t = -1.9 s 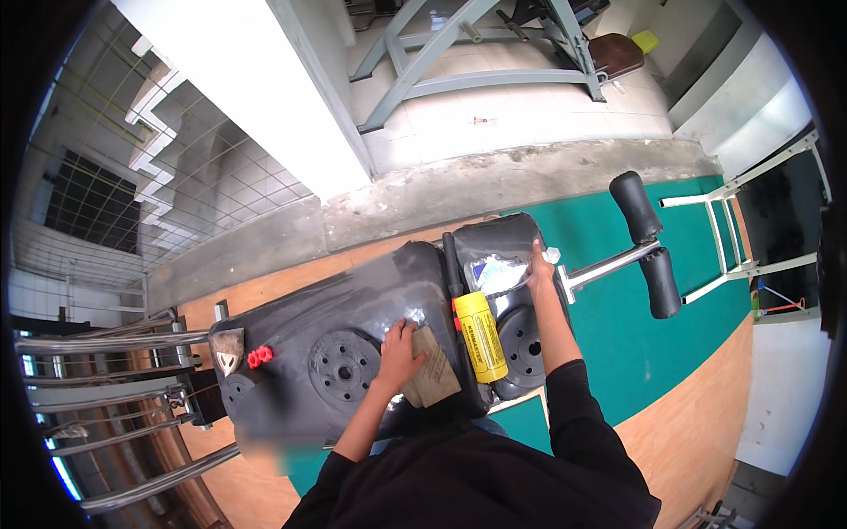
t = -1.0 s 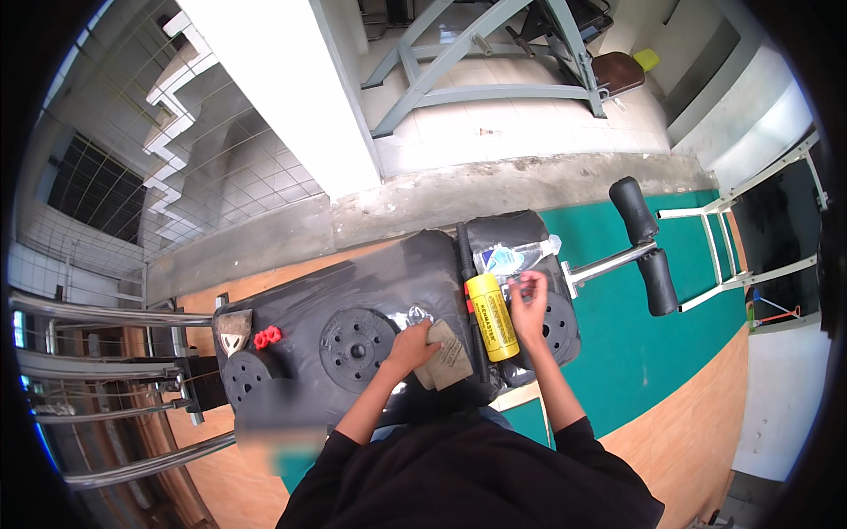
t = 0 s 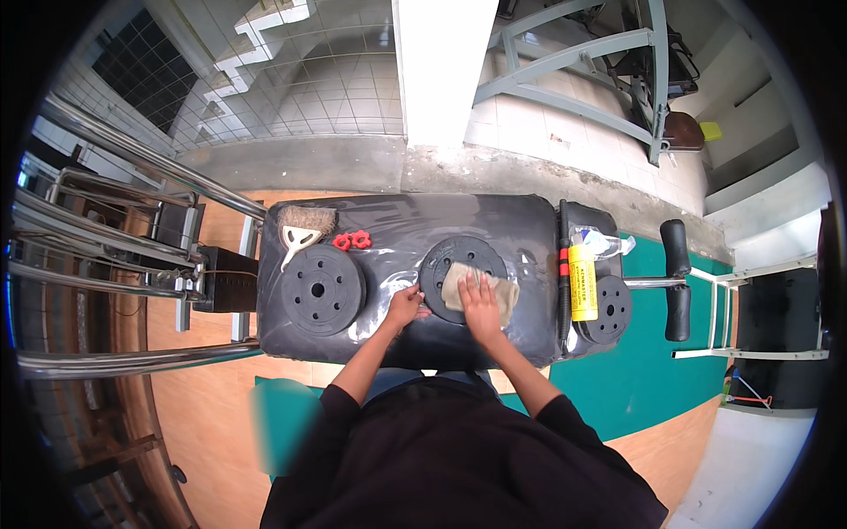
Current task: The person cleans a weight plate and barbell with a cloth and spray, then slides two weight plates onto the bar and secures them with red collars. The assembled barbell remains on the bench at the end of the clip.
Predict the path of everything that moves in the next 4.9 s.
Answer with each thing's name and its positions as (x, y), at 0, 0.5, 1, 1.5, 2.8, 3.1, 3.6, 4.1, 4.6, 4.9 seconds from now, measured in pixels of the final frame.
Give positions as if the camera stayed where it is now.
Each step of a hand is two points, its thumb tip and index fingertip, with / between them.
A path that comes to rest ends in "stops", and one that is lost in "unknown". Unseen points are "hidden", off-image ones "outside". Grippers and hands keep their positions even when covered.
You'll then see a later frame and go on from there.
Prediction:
beige cloth: (479, 291) (505, 258) (515, 312) (469, 301) (482, 251) (480, 255) (501, 238) (473, 312) (493, 252) (483, 307)
left hand: (423, 294)/(419, 284) (436, 298)/(421, 280) (436, 296)/(422, 277) (445, 319)/(421, 271) (447, 317)/(424, 275) (447, 319)/(424, 275) (430, 303)/(422, 284) (412, 287)/(422, 291) (422, 291)/(424, 290) (420, 292)/(421, 290)
right hand: (469, 301)/(463, 281) (509, 268)/(493, 250) (520, 308)/(509, 289) (469, 311)/(450, 294) (490, 260)/(482, 253) (474, 269)/(467, 251) (509, 248)/(496, 223) (471, 328)/(451, 317) (495, 258)/(480, 233) (483, 320)/(460, 305)

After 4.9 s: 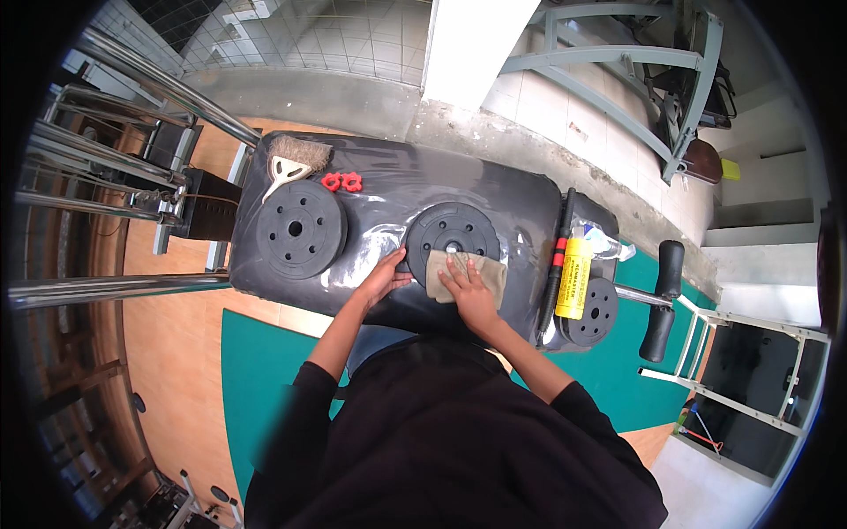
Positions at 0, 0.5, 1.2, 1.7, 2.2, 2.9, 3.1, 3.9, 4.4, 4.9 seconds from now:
black weight plate: (453, 247) (455, 246) (451, 241) (470, 208) (476, 231) (480, 251) (480, 234) (482, 235) (476, 245) (467, 234)
beige cloth: (466, 278) (510, 233) (504, 319) (539, 244) (496, 225) (502, 245) (504, 230) (507, 234) (506, 233) (512, 225)
left hand: (404, 249)/(405, 247) (433, 263)/(431, 281) (438, 256)/(423, 262) (447, 226)/(445, 192) (460, 239)/(464, 211) (469, 259)/(470, 233) (474, 253)/(466, 214) (452, 255)/(441, 230) (463, 260)/(459, 229) (433, 258)/(427, 235)
right hand: (463, 291)/(442, 271) (508, 247)/(490, 220) (511, 325)/(497, 305) (543, 236)/(542, 227) (497, 254)/(487, 215) (491, 264)/(492, 229) (502, 245)/(510, 218) (518, 220)/(510, 215) (491, 245)/(498, 218) (513, 228)/(513, 218)

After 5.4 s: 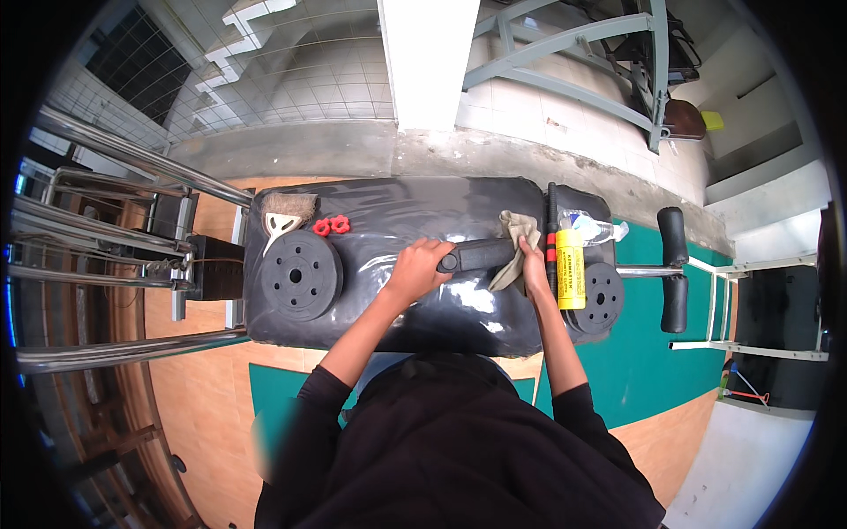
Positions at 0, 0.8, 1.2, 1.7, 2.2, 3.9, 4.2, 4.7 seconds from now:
black weight plate: (476, 255) (461, 241) (456, 256) (473, 249) (480, 257) (496, 240) (480, 245) (488, 242)
beige cloth: (516, 245) (495, 221) (485, 248) (518, 223) (517, 236) (537, 217) (508, 234) (524, 216)
left hand: (447, 274)/(449, 247) (459, 257)/(447, 232) (461, 264)/(450, 242) (458, 272)/(449, 244) (461, 277)/(465, 247) (481, 264)/(467, 240) (481, 262)/(469, 233) (483, 260)/(470, 234)
right hand: (515, 240)/(505, 240) (496, 237)/(504, 222) (468, 266)/(482, 237) (506, 244)/(513, 230) (508, 250)/(514, 240) (540, 224)/(537, 221) (503, 248)/(511, 224) (511, 234)/(518, 210)

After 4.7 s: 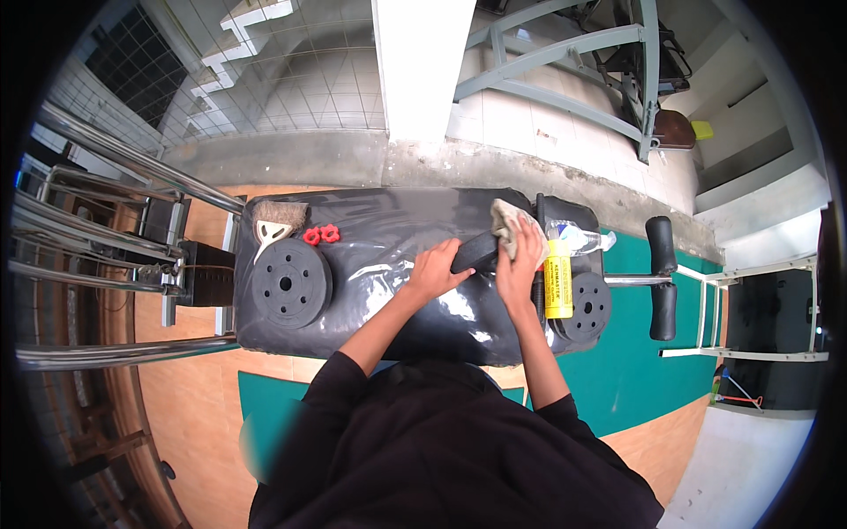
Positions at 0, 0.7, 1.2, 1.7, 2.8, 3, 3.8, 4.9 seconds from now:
black weight plate: (476, 253) (430, 272) (428, 274) (428, 274) (428, 274) (428, 274) (430, 275) (444, 340)
beige cloth: (513, 226) (426, 252) (486, 273) (446, 270) (458, 272) (451, 275) (493, 276) (509, 263)
left hand: (472, 270)/(459, 244) (377, 264)/(396, 274) (379, 270)/(402, 282) (379, 271)/(400, 282) (383, 265)/(401, 276) (385, 264)/(403, 276) (401, 271)/(403, 278) (412, 333)/(399, 345)
right hand: (500, 245)/(507, 220) (415, 281)/(410, 255) (499, 280)/(496, 263) (439, 296)/(426, 274) (431, 291)/(434, 276) (434, 269)/(437, 261) (470, 259)/(478, 254) (459, 352)/(448, 362)

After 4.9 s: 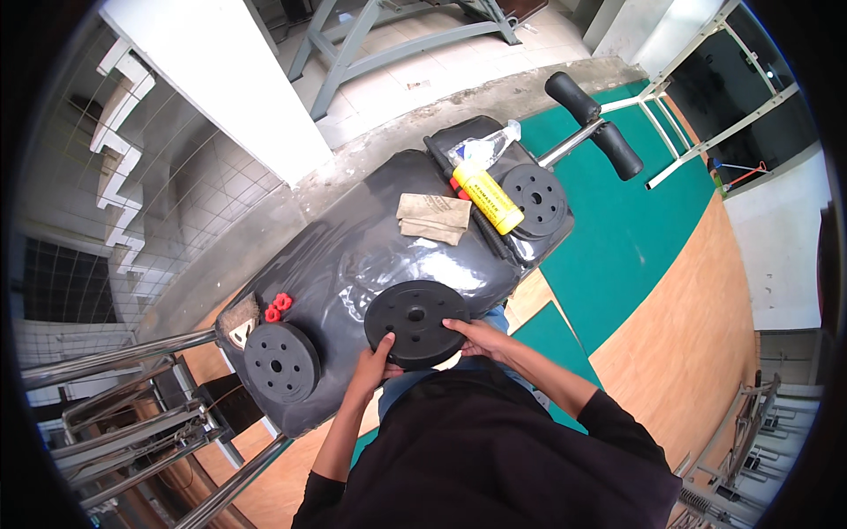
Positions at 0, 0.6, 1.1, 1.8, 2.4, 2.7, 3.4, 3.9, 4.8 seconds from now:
black weight plate: (417, 321) (568, 217) (536, 202) (531, 202) (527, 202) (514, 204) (521, 201) (516, 201) (534, 194)
yellow spray can: (488, 198) (488, 198) (488, 198) (488, 198) (481, 196) (467, 196) (453, 232) (463, 227) (419, 253)
left hand: (393, 334)/(396, 350) (551, 239)/(535, 251) (530, 224)/(510, 251) (527, 232)/(514, 259) (496, 217)/(458, 226) (479, 220)/(453, 223) (469, 260)/(452, 257) (475, 254)/(462, 250) (440, 276)/(428, 275)
right hand: (445, 320)/(447, 333) (588, 234)/(581, 231) (557, 203)/(551, 204) (549, 198)/(551, 205) (543, 195)/(542, 195) (531, 199)/(544, 193) (542, 183)/(543, 182) (540, 184)/(543, 182) (478, 255)/(483, 227)

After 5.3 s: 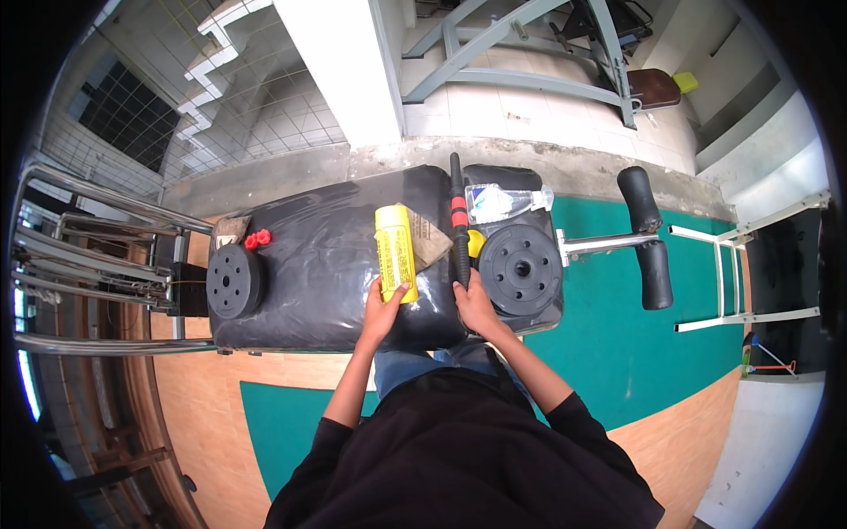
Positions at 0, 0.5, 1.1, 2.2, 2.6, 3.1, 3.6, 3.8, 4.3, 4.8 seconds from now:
clear spray bottle: (508, 202) (508, 202) (508, 202) (496, 199) (510, 164) (524, 198) (444, 283) (427, 291) (422, 267) (380, 327)
yellow spray can: (396, 254) (449, 235) (460, 245) stops
black bar with red grip: (459, 212) (499, 205) (491, 217) (402, 228) (394, 230) (362, 225) (328, 223) (332, 219) (327, 222) (331, 204)
left hand: (406, 284)/(392, 276) (467, 266)/(432, 250) (469, 268)/(460, 257) (414, 276)/(413, 275) (411, 280)/(404, 280) (371, 277)/(369, 271) (328, 274)/(336, 270) (321, 269)/(331, 264) (315, 274)/(306, 258) (314, 255)/(327, 247)
right hand: (456, 283)/(465, 268) (495, 300)/(504, 277) (492, 310)/(500, 286) (522, 169)/(516, 183) (524, 138)/(535, 138) (505, 145)/(499, 150) (413, 246)/(418, 255) (388, 257)/(406, 265) (402, 214)/(407, 226) (355, 286)/(365, 294)

